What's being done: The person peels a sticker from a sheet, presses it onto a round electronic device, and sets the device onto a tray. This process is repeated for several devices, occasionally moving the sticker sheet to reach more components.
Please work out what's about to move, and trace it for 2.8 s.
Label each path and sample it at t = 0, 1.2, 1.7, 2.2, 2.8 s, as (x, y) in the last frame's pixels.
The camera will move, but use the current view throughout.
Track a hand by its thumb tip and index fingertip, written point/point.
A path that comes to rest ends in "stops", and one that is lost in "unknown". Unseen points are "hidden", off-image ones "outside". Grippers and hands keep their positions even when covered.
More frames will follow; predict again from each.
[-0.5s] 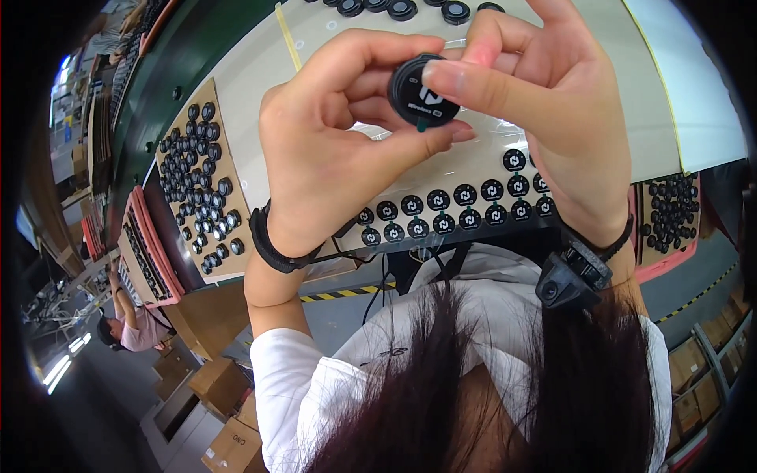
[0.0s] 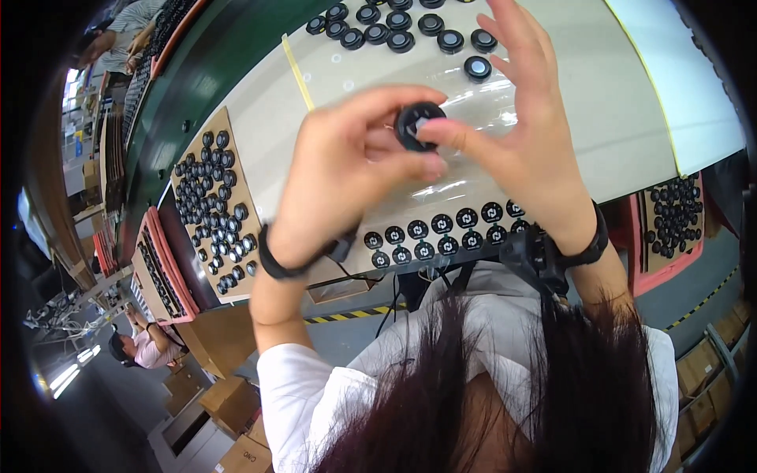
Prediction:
round black electronic device: (420, 127) (217, 65) stops
round black electronic device: (401, 41) (430, 81) (438, 106) (435, 101) (415, 84)
round black logo sticker: hidden (517, 99) (462, 116) (441, 106) (418, 88)
left hand: (423, 142)/(423, 83) (421, 59)/(440, 64) (459, 139)/(427, 54) (457, 139)/(418, 53) (445, 112)/(387, 37)
right hand: (476, 81)/(491, 0) (530, 100)/(541, 104) (492, 113)/(485, 98) (437, 79)/(444, 88) (420, 67)/(418, 67)

